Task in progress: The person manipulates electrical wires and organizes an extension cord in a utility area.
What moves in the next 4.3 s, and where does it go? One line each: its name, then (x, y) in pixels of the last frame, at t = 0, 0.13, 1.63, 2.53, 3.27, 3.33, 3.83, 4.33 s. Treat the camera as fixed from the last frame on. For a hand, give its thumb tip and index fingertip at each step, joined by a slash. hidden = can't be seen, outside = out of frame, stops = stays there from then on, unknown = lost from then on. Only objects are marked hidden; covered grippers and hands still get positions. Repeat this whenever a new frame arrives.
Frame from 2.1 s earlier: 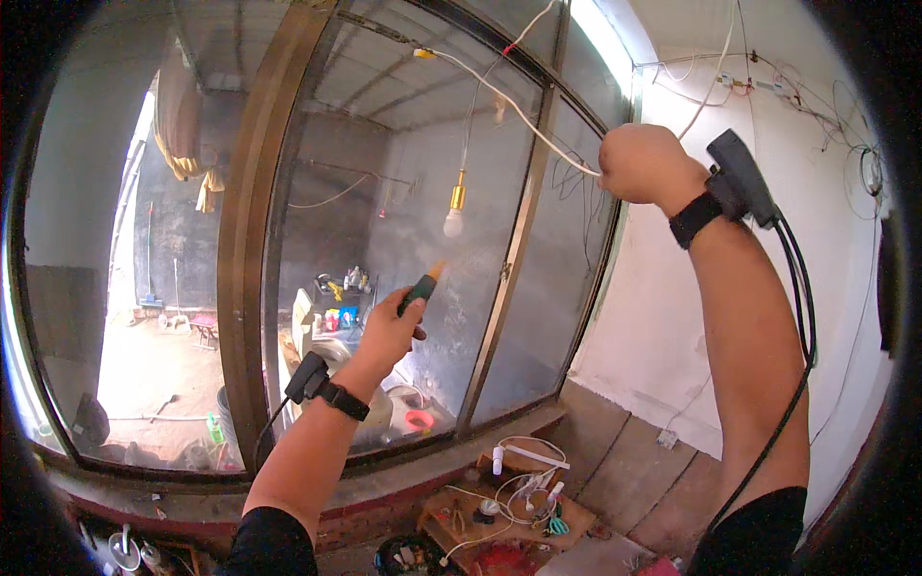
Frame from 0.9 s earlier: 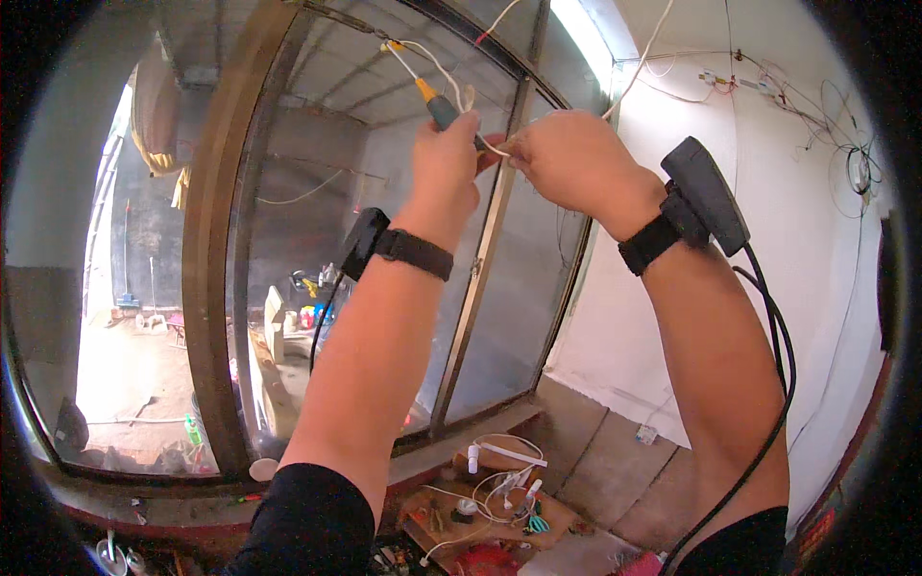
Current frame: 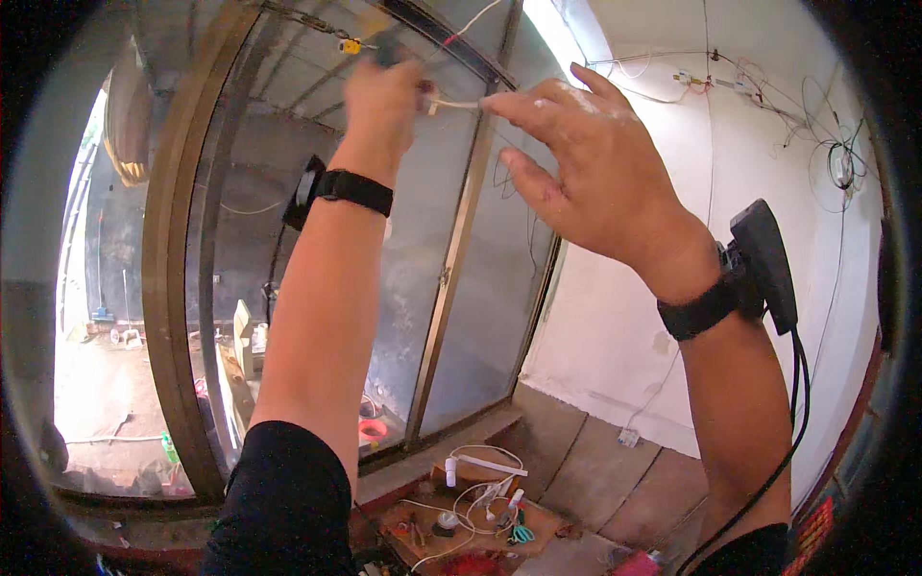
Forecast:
green and yellow screwdriver: (382, 40) (464, 64) (528, 229) (790, 368) (718, 508) (700, 519) outside outside
white wire with yellow connector: (451, 104) (485, 145) (574, 269) (705, 475) (753, 562) (748, 556) (725, 539) (705, 523)
left hand: (414, 71)/(411, 72) (491, 108)/(488, 102) (547, 261)/(553, 256) (788, 389)/(795, 377) (715, 542)/(714, 516) (697, 554)/(695, 530) outside outside
right hand: (526, 149)/(501, 104) (530, 157)/(504, 110) (624, 362)/(634, 319) (615, 552)/(610, 539) outside outside outside outside

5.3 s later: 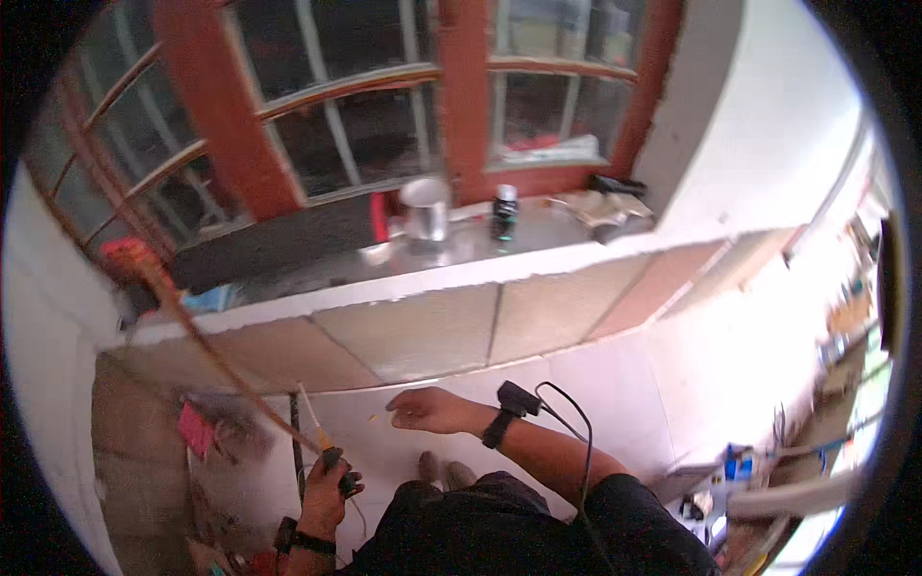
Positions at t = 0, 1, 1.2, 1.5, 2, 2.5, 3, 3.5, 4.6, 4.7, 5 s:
green and yellow screwdriver: (327, 448) (572, 226) (564, 225) (548, 216) (534, 218) hidden hidden hidden hidden hidden hidden
left hand: (345, 467)/(341, 455) (556, 246)/(560, 224) (543, 236)/(552, 217) (534, 229)/(542, 205) (525, 228)/(526, 206) (481, 271)/(468, 267) (675, 300)/(669, 300) (755, 290)/(750, 290) (795, 280)/(791, 280) (796, 278)/(793, 278) (800, 270)/(797, 271)
right hand: (398, 428)/(393, 414) (637, 445)/(632, 443) (664, 436)/(658, 435) (670, 415)/(662, 416) (682, 374)/(674, 378) (723, 367)/(713, 372) (771, 363)/(764, 366) (796, 385)/(789, 391) (826, 342)/(822, 346) (826, 340)/(823, 345) (827, 323)/(824, 328)

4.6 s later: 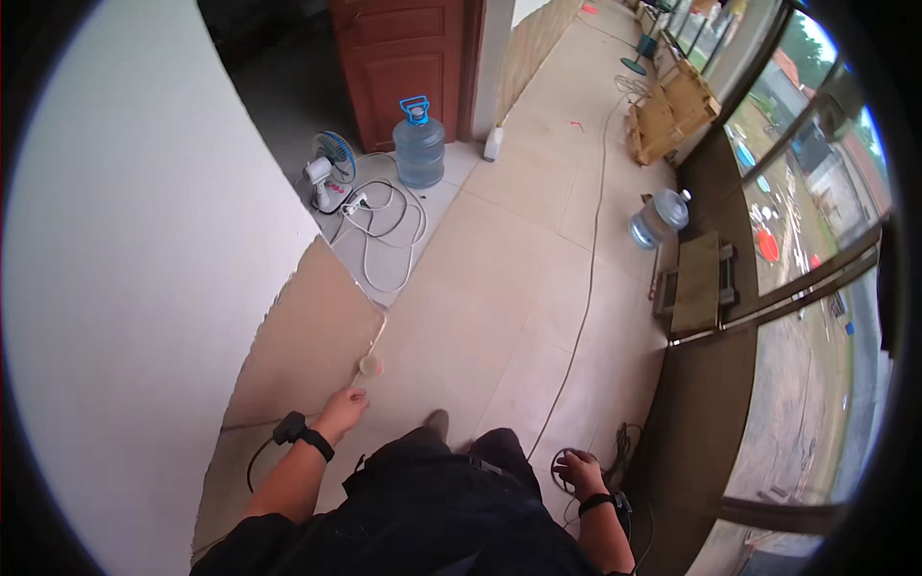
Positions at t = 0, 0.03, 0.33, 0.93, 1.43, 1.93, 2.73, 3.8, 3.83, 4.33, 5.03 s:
white and blue power strip with cord: (354, 204) (354, 204) (354, 204) (354, 204) (354, 204) (354, 204) (366, 199) (389, 115) (392, 115) (418, 118) (408, 129)
black power cord with plug: (377, 233) (377, 233) (377, 233) (377, 233) (377, 233) (377, 233) (378, 213) (439, 185) (440, 183) (437, 143) (416, 178)
left hand: (364, 405)/(362, 399) (365, 394)/(363, 389) (380, 338)/(377, 338) (389, 244)/(385, 247) (371, 212)/(368, 214) (377, 226)/(371, 225) (385, 221)/(379, 223) (436, 157)/(435, 161) (440, 159)/(438, 163) (449, 150)/(444, 156) (419, 159)/(425, 165)
right hand: (565, 454)/(562, 453) (568, 443)/(565, 443) (579, 340)/(576, 345) (546, 209)/(546, 218) (487, 199)/(489, 209) (486, 227)/(490, 237) (484, 222)/(490, 234) (416, 124)/(411, 146) (418, 125)/(413, 144) (429, 134)/(431, 145) (410, 131)/(416, 141)

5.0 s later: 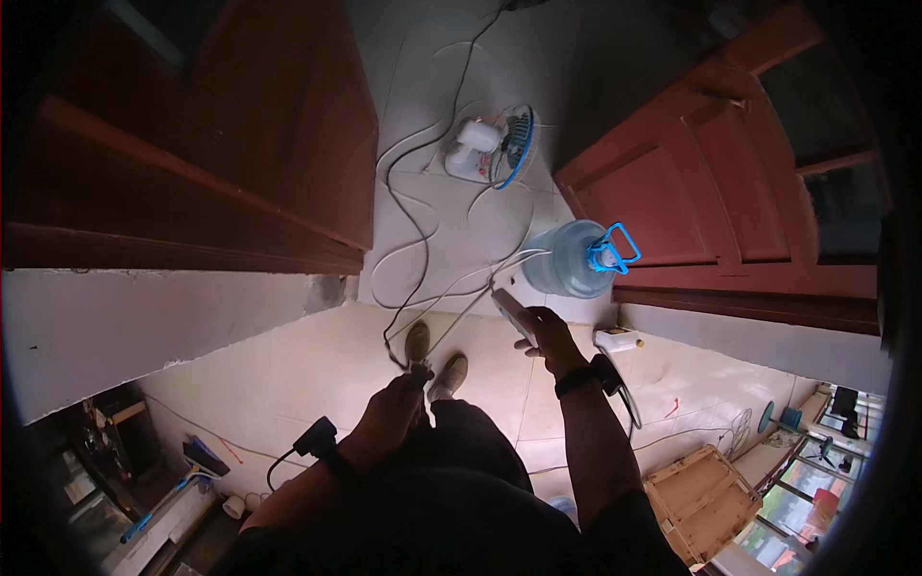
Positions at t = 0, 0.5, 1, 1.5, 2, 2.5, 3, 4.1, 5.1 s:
white and blue power strip with cord: (516, 314) (419, 304) (382, 337) (407, 360) (408, 364) (395, 403) (321, 381) (283, 361) (256, 347)
black power cord with plug: (415, 374) (415, 386) (400, 369) (407, 349) (399, 340) (413, 357) (432, 376) (389, 394) (505, 367)
left hand: (420, 393)/(418, 400) (427, 407)/(429, 397) (400, 364)/(392, 348) (409, 375)/(398, 337) (404, 371)/(392, 348) (383, 445)/(382, 423) (341, 443)/(350, 436) (321, 419)/(325, 417) (302, 396)/(305, 398)
right hand: (522, 311)/(521, 313) (441, 313)/(436, 303) (398, 338)/(390, 334) (415, 349)/(396, 353) (418, 342)/(391, 365) (428, 361)/(412, 384) (447, 328)/(429, 326) (413, 420)/(406, 403) (515, 380)/(517, 383)

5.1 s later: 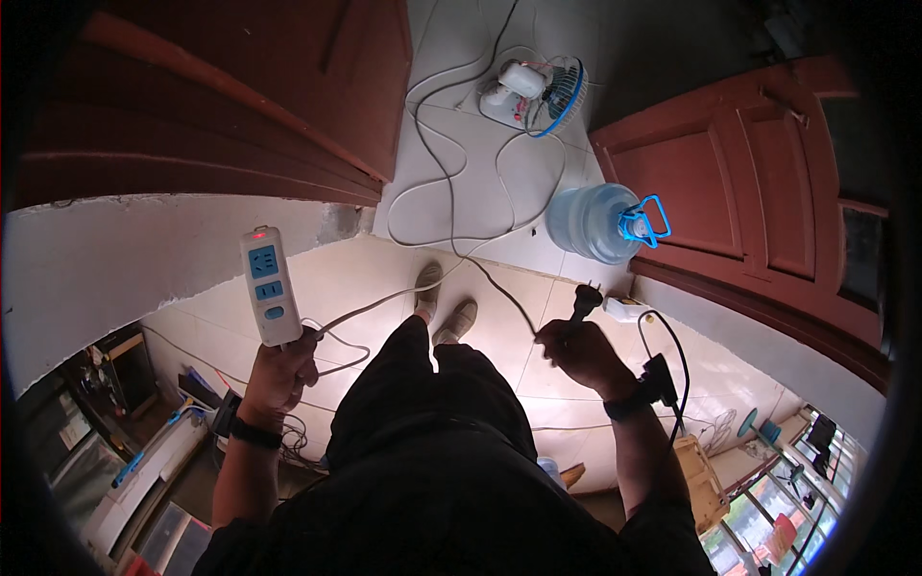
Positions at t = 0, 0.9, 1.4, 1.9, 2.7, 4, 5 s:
white and blue power strip with cord: (269, 285) (334, 313) (329, 308) (340, 283) (364, 288) (377, 274) (373, 279)
black power cord with plug: (530, 325) (572, 146) (480, 67) (529, 45) (593, 23) outside (479, 8)
left hand: (313, 338)/(316, 341) (358, 367)/(356, 369) (357, 361)/(355, 362) (364, 339)/(366, 343) (401, 334)/(400, 341) (425, 314)/(427, 320) (424, 313)/(423, 322)
right hand: (543, 342)/(542, 345) (639, 118)/(587, 118) outside/(457, 2) unknown

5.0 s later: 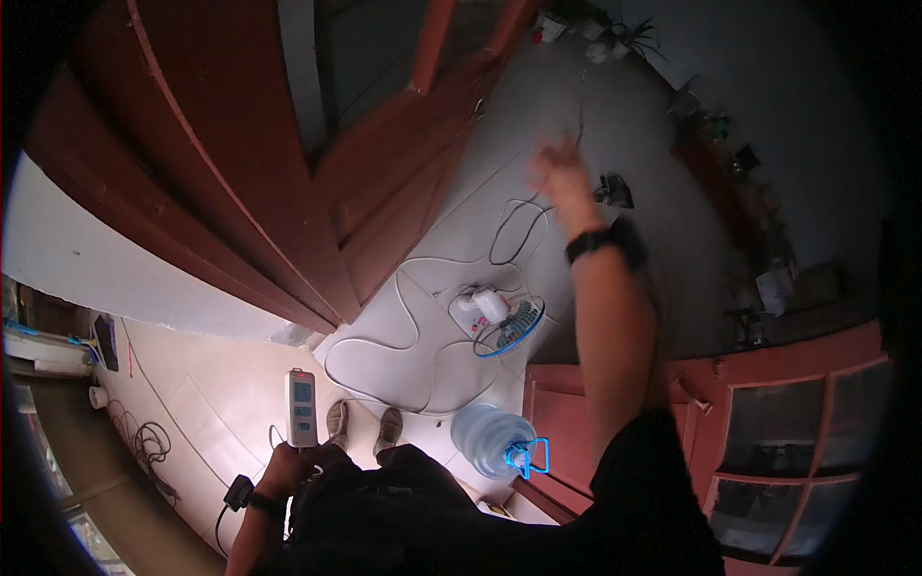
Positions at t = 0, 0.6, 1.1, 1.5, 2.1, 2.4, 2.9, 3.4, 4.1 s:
white and blue power strip with cord: (301, 408) (287, 439) (108, 498) (145, 511) (68, 451) (42, 411) (95, 410) hidden (97, 431)
left hand: (322, 451)/(319, 454) (314, 491)/(312, 486) (142, 524)/(149, 523) (180, 529)/(183, 514) (85, 454)/(87, 456) (64, 408)/(67, 400) (114, 443)/(122, 443) (39, 369)/(41, 367) (120, 458)/(128, 466)
right hand: (533, 161)/(550, 139) (356, 481)/(340, 453) (339, 504)/(345, 496) (205, 526)/(216, 522) (176, 489)/(188, 485) (237, 492)/(257, 496) (123, 469)/(135, 472) (212, 544)/(228, 548) (132, 496)/(142, 494)

